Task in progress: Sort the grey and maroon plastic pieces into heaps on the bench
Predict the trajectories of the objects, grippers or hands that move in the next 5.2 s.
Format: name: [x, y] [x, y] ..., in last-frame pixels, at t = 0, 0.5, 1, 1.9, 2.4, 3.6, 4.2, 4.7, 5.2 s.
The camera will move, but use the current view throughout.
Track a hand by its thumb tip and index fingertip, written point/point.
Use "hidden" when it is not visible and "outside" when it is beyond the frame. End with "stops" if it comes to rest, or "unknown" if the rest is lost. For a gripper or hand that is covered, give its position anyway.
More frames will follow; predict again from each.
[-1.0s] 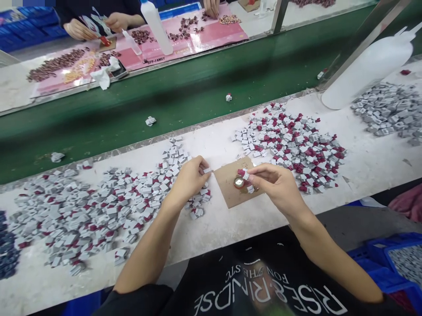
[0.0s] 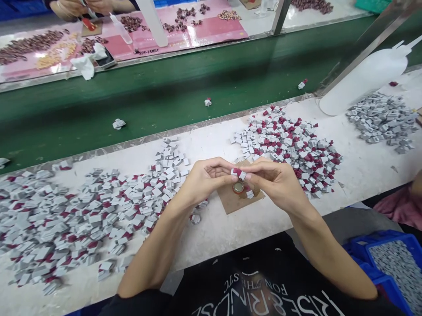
grey and maroon plastic piece: [241, 175] [202, 138] [207, 140] [199, 112] [91, 136] stops
grey and maroon plastic piece: [208, 103] [208, 103] [208, 103] [213, 119] [236, 174] [246, 190] [248, 190] [258, 168] [249, 166]
small grey plastic part: hidden hidden hidden hidden hidden [203, 158] [206, 159] [224, 162] [237, 165]
left hand: [244, 179]/[238, 172] [187, 134]/[180, 131] [175, 130]/[172, 129] [193, 110]/[184, 102] [234, 175]/[235, 174] [204, 160]/[206, 157] [209, 161]/[211, 161] [230, 167]/[226, 161] [245, 171]/[241, 164]
right hand: [242, 175]/[238, 170] [185, 133]/[179, 125] [165, 127]/[169, 129] [205, 122]/[209, 116] [231, 179]/[231, 172] [251, 190]/[248, 191] [252, 188]/[250, 188] [262, 168]/[259, 165] [251, 165]/[249, 162]

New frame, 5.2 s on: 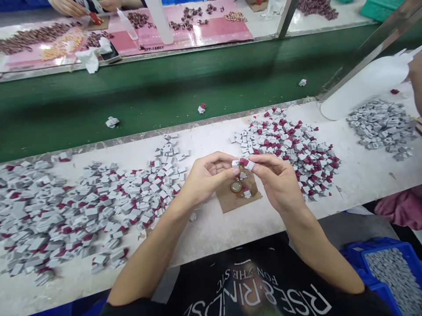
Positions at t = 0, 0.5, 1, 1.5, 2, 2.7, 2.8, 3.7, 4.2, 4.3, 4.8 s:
grey and maroon plastic piece: [247, 164] [238, 169] [183, 163] [111, 162] [78, 157] [136, 111] [136, 113] [95, 120] stops
grey and maroon plastic piece: [202, 108] [202, 108] [202, 108] [202, 108] [144, 123] hidden hidden [266, 157] [286, 155] [279, 154] [258, 175]
grey plastic piece: [303, 83] [303, 83] [303, 83] [303, 83] [303, 83] [223, 79] [227, 82] hidden hidden hidden hidden
left hand: [242, 170]/[239, 163] [244, 174]/[238, 168] [215, 169]/[212, 165] [171, 165]/[169, 161] [122, 157]/[123, 153] [152, 118]/[144, 116] [149, 119]/[141, 117] [247, 154]/[245, 152] [277, 161]/[285, 151] [281, 166]/[287, 158] [266, 182]/[263, 180]
right hand: [249, 165]/[247, 161] [243, 168]/[241, 165] [212, 165]/[212, 162] [161, 162]/[166, 161] [141, 135]/[140, 131] [241, 95]/[244, 92] [242, 98]/[246, 93] [263, 156]/[264, 160] [298, 147]/[293, 150] [287, 148]/[288, 151] [266, 183]/[265, 175]

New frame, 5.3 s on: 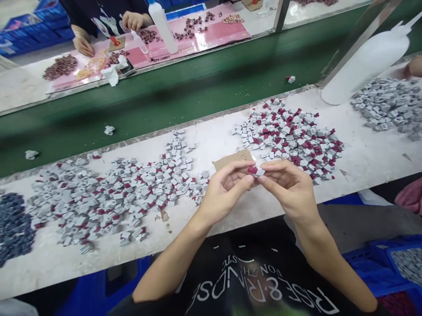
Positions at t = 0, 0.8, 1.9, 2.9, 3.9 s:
grey and maroon plastic piece: [256, 170] [253, 178] [237, 169] [237, 151] hidden
grey and maroon plastic piece: [291, 79] [291, 79] [291, 79] [291, 79] [219, 98]
small grey plastic part: hidden [173, 165] [208, 158] [236, 156] hidden
left hand: [257, 176]/[257, 168] [176, 166]/[175, 164] [214, 160]/[210, 155] [244, 160]/[242, 157] unknown
right hand: [257, 178]/[260, 170] [258, 177]/[257, 174] [245, 171]/[243, 170] [243, 156]/[243, 157] [215, 102]/[214, 99]

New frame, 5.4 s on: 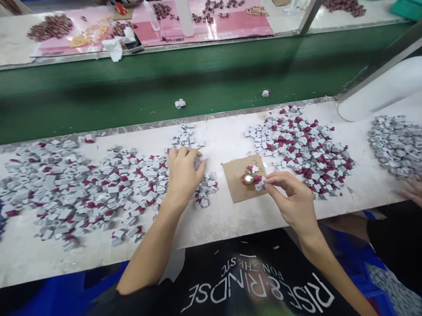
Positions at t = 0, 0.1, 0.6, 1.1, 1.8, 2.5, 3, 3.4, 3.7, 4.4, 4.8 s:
grey and maroon plastic piece: [260, 183] [259, 182] [256, 179] [268, 160] [260, 166] [199, 114] [205, 96] [111, 113] stops
grey and maroon plastic piece: [265, 93] [265, 93] [265, 93] [265, 93] [265, 93] [210, 100] [240, 95] [250, 134] [252, 172] [255, 180] [257, 176]
small grey plastic part: [198, 162] [208, 160] [216, 161] [243, 158] [251, 166] hidden hidden hidden hidden hidden hidden
left hand: [203, 161]/[203, 160] [211, 163]/[210, 161] [216, 165]/[218, 161] [247, 163]/[243, 156] [259, 170]/[255, 165] [198, 117]/[197, 113] [209, 104]/[210, 96] [248, 140]/[249, 138] [225, 165]/[228, 158] [208, 153]/[214, 148] [218, 153]/[219, 149]
right hand: [265, 182]/[264, 184] [264, 182]/[262, 184] [259, 181]/[254, 184] [267, 165]/[267, 160] [260, 168]/[257, 164] [209, 105]/[205, 99] [235, 97]/[243, 96] [251, 134]/[248, 138] [255, 177]/[254, 175] [257, 181]/[253, 180] [259, 179]/[255, 179]

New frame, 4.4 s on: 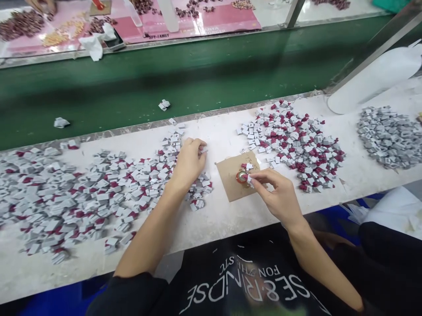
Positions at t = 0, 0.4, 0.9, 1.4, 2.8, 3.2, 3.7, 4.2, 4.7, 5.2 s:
grey and maroon plastic piece: [247, 178] [249, 174] [259, 153] [251, 152] [178, 97] stops
grey and maroon plastic piece: hidden hidden hidden hidden [269, 154] [272, 156] [269, 164] [255, 179] [250, 177] [263, 165]
small grey plastic part: [204, 149] [210, 148] [246, 152] [243, 152] hidden hidden hidden hidden hidden hidden
small grey plastic part: hidden hidden hidden hidden hidden [216, 144] [245, 161] [228, 162] [233, 165] [249, 165]
left hand: [201, 153]/[206, 147] [210, 153]/[212, 148] [251, 158]/[251, 151] [249, 159]/[250, 154] [188, 145]/[186, 141] [214, 140]/[213, 138] [252, 161]/[248, 158] [234, 164]/[228, 162] [240, 168]/[233, 164] [257, 168]/[252, 165]
right hand: [251, 178]/[247, 178] [252, 177]/[249, 177] [261, 155]/[257, 150] [252, 156]/[248, 153] [267, 158]/[270, 153] [271, 159]/[273, 154] [270, 168]/[269, 162] [255, 175]/[253, 175] [253, 178]/[248, 177] [266, 167]/[262, 161]

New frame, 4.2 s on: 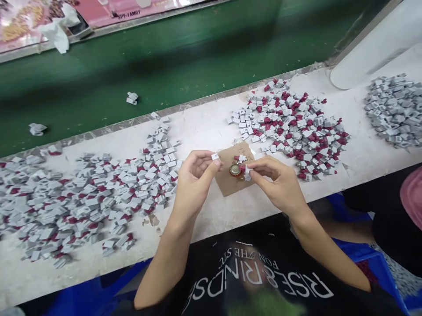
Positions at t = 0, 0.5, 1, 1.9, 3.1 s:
grey and maroon plastic piece: [247, 173] [242, 171] [254, 158] [250, 167] hidden
small grey plastic part: [215, 157] [221, 160] [238, 159] [243, 166] hidden
left hand: [222, 159]/[216, 156] [229, 163]/[222, 158] [246, 161]/[242, 158] [251, 171]/[249, 165] [187, 180]/[188, 177]
right hand: [247, 169]/[245, 168] [245, 172]/[240, 171] [257, 159]/[253, 153] [253, 169]/[251, 162] [269, 162]/[264, 156]

